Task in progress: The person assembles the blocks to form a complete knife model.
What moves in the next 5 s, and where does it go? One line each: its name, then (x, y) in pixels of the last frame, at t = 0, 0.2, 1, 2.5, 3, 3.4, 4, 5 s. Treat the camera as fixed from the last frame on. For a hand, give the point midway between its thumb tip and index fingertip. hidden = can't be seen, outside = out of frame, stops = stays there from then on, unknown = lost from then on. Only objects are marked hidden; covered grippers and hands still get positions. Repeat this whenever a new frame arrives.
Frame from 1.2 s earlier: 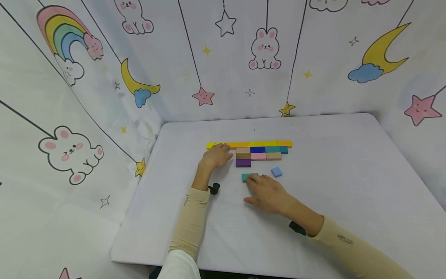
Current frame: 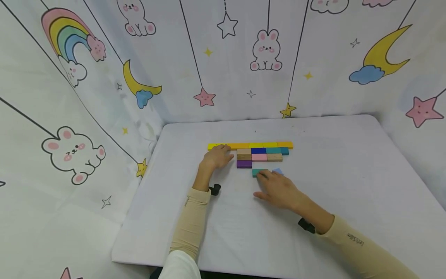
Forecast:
teal rectangular block: (260, 173) (261, 172) (260, 167) stops
small light blue block: (277, 171) (277, 171) hidden hidden hidden hidden (276, 172) (272, 163)
right hand: (258, 187) (258, 186) (257, 180) (256, 177) (265, 180) (274, 183) (276, 183) (272, 175)

